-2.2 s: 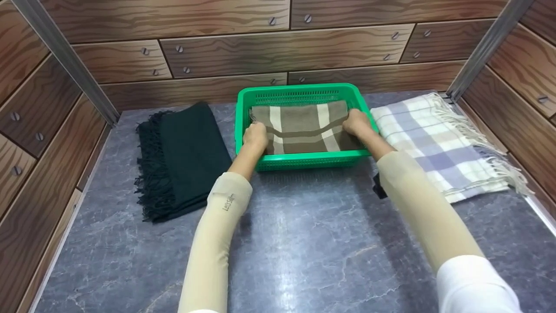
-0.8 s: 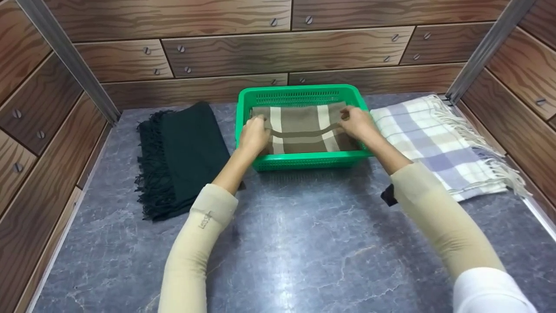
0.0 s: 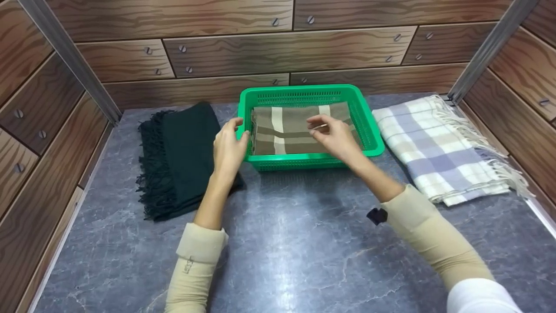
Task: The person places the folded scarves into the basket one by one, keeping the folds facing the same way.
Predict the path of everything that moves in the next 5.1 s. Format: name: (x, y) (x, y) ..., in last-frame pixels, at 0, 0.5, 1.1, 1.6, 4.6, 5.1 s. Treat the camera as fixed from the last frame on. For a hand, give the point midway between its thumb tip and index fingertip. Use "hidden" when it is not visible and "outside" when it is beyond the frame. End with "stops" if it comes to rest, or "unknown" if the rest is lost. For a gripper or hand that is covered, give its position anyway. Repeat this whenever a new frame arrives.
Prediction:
left hand: (255, 130) (231, 137) (199, 152) (182, 165) unknown
right hand: (316, 132) (286, 155) (260, 180) (254, 187) (252, 184) (257, 185)

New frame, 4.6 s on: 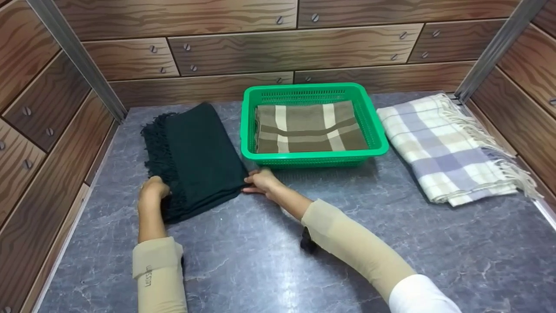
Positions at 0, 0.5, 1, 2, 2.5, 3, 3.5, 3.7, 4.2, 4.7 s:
dark green fringed scarf: (194, 161) (194, 163) (196, 164) (199, 170) (201, 176) (202, 178) (200, 178) (200, 178) (201, 181) (202, 186)
right hand: (255, 182) (260, 183) (262, 183) (267, 184) (274, 187) (271, 185) (262, 186) (261, 186) (265, 188) (270, 190)

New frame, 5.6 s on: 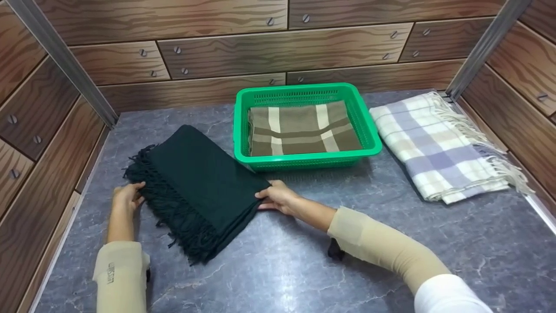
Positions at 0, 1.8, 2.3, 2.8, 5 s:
dark green fringed scarf: (196, 191) (200, 197) (204, 203) (205, 204) (195, 202)
right hand: (266, 194) (257, 207) (265, 207) (264, 210) (255, 206)

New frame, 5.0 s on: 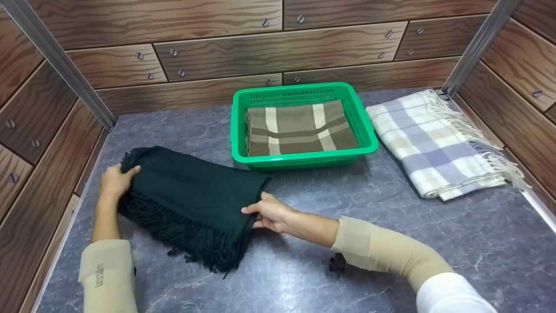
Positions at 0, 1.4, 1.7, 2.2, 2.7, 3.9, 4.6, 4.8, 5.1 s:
dark green fringed scarf: (193, 203) (186, 194) (188, 192) (194, 183) (210, 173) (243, 158) (256, 152) (257, 150) (264, 147)
right hand: (253, 205) (251, 199) (253, 196) (263, 184) (280, 167) (314, 136) (324, 125) (328, 122) (333, 119)

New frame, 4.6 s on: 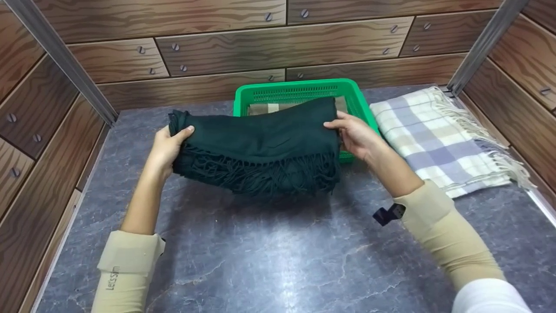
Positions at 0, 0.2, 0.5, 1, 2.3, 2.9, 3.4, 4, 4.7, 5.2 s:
dark green fringed scarf: (258, 149) (260, 147) (266, 144) (274, 137) (297, 120) (300, 116) (301, 120) stops
left hand: (204, 132) (208, 132) (213, 131) (219, 128) (244, 114) (248, 113) (255, 114) (259, 117) (268, 126) (261, 115)
right hand: (328, 122) (331, 119) (337, 116) (348, 108) (363, 92) (364, 90) (364, 93) (362, 94) (355, 103) (356, 103)

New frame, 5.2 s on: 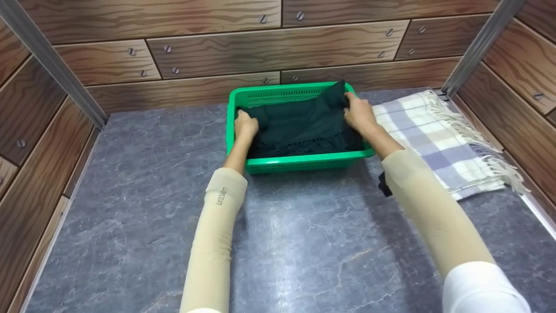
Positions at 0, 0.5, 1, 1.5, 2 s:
left hand: (256, 119) (257, 114) (261, 128) (278, 124) (333, 140)
right hand: (351, 107) (351, 109) (352, 117) (356, 118) (394, 126)

